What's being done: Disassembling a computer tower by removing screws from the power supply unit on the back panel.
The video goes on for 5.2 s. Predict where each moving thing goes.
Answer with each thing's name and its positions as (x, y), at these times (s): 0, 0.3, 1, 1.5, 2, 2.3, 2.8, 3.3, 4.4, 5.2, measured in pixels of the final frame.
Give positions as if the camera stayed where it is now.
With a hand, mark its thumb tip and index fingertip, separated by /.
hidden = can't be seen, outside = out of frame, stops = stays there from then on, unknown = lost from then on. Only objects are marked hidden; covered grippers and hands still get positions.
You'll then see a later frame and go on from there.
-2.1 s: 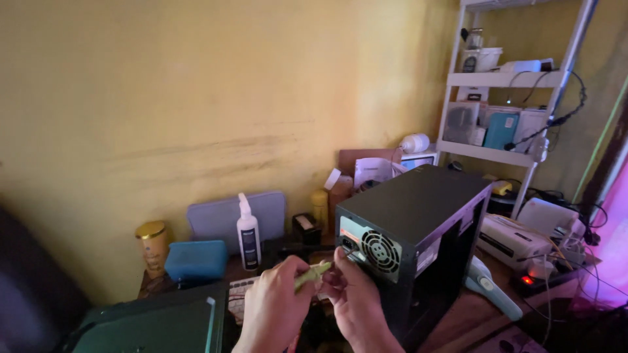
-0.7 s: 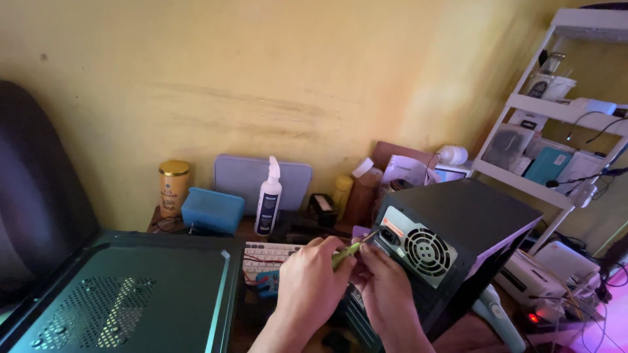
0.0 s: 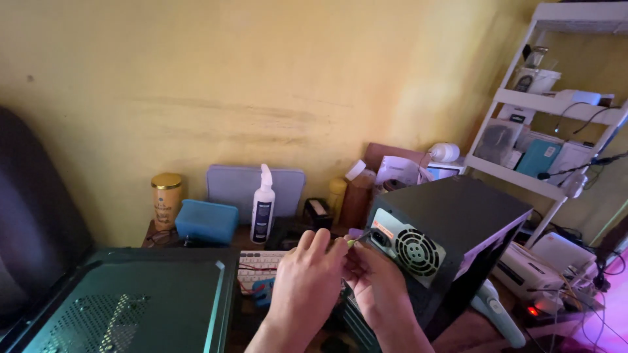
green-handled screwdriver: (350, 242) (345, 248) (344, 245) (343, 242) (343, 243) (342, 247) (346, 241) (344, 244) (345, 247) (344, 289)
left hand: (337, 267)/(340, 251) (346, 257)/(335, 257) (339, 249)/(322, 261) (330, 246)/(319, 255) (339, 251)/(326, 254) (350, 255)/(331, 245) (341, 239)/(320, 253) (340, 239)/(322, 252) (339, 243)/(330, 232) (357, 225)/(352, 228)

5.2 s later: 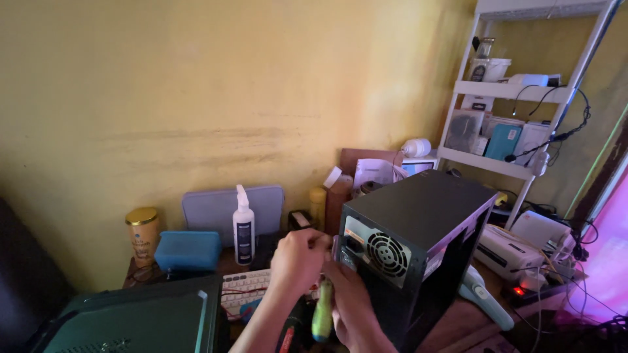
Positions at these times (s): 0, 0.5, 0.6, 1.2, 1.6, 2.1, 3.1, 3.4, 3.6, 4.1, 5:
green-handled screwdriver: (323, 302) hidden hidden hidden hidden hidden (359, 205) stops
left hand: (326, 237)/(323, 240) (339, 243)/(334, 245) (339, 242)/(334, 245) (337, 237)/(335, 243) (333, 235)/(330, 243) (340, 237)/(339, 246) (341, 241)/(337, 243) (331, 239)/(326, 240) (331, 241)/(327, 243) (334, 241)/(336, 247) (334, 237)/(329, 239)
right hand: (328, 262)/(321, 262) (303, 318)/(306, 313) (301, 322)/(306, 317) (301, 325)/(302, 316) (302, 325)/(306, 310) (307, 325)/(307, 316) (345, 222)/(350, 202) (336, 221)/(338, 200) (337, 221)/(340, 200) (345, 218)/(345, 200) (341, 216)/(342, 200)

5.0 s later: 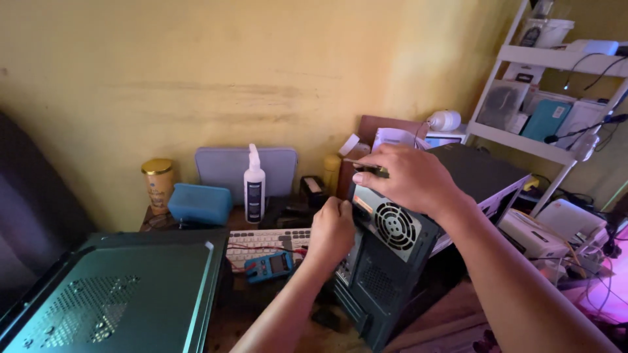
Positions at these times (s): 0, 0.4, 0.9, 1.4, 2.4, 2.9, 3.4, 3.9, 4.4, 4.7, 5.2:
left hand: (350, 203)/(345, 205) (362, 206)/(364, 215) (357, 211)/(361, 222) (349, 205)/(346, 200) (346, 203)/(344, 206) (351, 205)/(350, 221) (351, 204)/(349, 211) (347, 205)/(348, 217) (307, 237)/(313, 246) (308, 300)/(306, 303) (304, 316)/(311, 310)

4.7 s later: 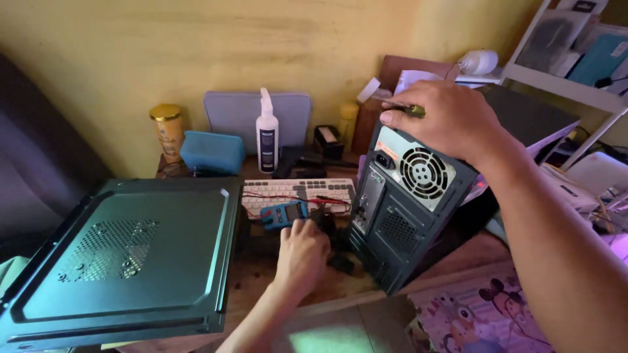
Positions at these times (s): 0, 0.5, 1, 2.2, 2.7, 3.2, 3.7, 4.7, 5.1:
green-handled screwdriver: (407, 109) (408, 111) (414, 110) (457, 34) (323, 202) (334, 206) (340, 201) (343, 200) (353, 194)
left hand: (326, 248)/(323, 250) (320, 262)/(327, 257) (389, 178)/(371, 154) (374, 195)/(365, 186) (320, 207)/(329, 208) (331, 218)/(329, 198) (339, 216)/(338, 195) (340, 215)/(344, 189) (345, 211)/(334, 205)
right hand: (385, 121)/(393, 106) (384, 124)/(393, 108) (392, 117)/(400, 106) (446, 41)/(470, 31) (345, 163)/(333, 172) (361, 195)/(346, 191) (367, 188)/(352, 186) (370, 186)/(354, 185) (373, 185)/(355, 185)

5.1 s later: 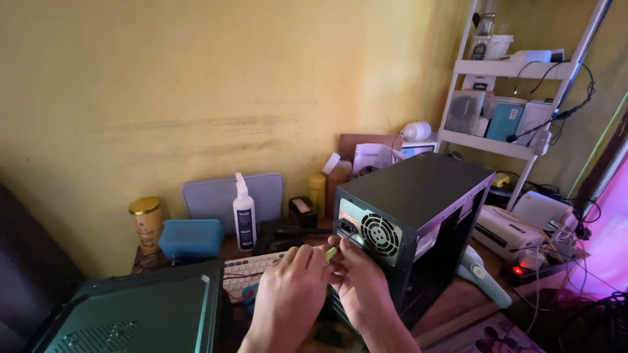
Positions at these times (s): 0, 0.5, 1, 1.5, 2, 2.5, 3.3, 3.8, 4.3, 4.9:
green-handled screwdriver: (331, 253) (325, 254) (324, 254) (326, 253) (327, 252) (325, 251) (326, 243) stops
left hand: (327, 269)/(316, 265) (331, 264)/(313, 254) (328, 265)/(316, 250) (328, 266)/(316, 253) (339, 265)/(315, 245) (336, 258)/(312, 243) (327, 256)/(311, 248) (324, 245)/(307, 253) stops
right hand: (346, 242)/(332, 245) (347, 246)/(329, 245) (416, 263)/(401, 259) (376, 249)/(360, 252) (377, 257)/(361, 259) (432, 265)/(422, 256) (357, 215)/(337, 228) (350, 213)/(338, 223) (348, 213)/(340, 223) (358, 222)/(340, 225)

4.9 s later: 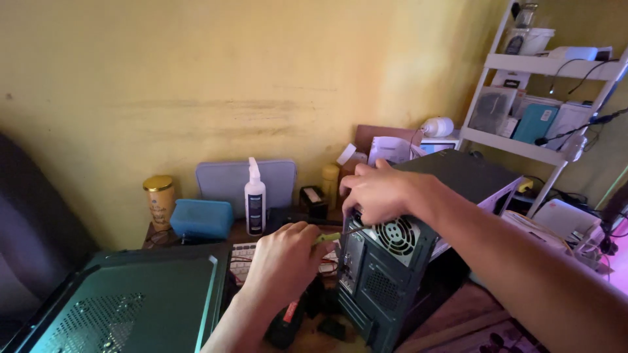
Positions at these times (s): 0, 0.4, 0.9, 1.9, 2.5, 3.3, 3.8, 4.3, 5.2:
green-handled screwdriver: (333, 236) (334, 237) (331, 237) (332, 241) (330, 238) (327, 243) (326, 244) (328, 247) (338, 254)
left hand: (331, 244)/(312, 246) (331, 245)/(313, 252) (326, 249)/(312, 247) (332, 252)/(314, 245) (327, 246)/(310, 252) (331, 257)/(316, 241) (322, 260)/(313, 247) (319, 263)/(318, 247) (340, 261)/(331, 265)

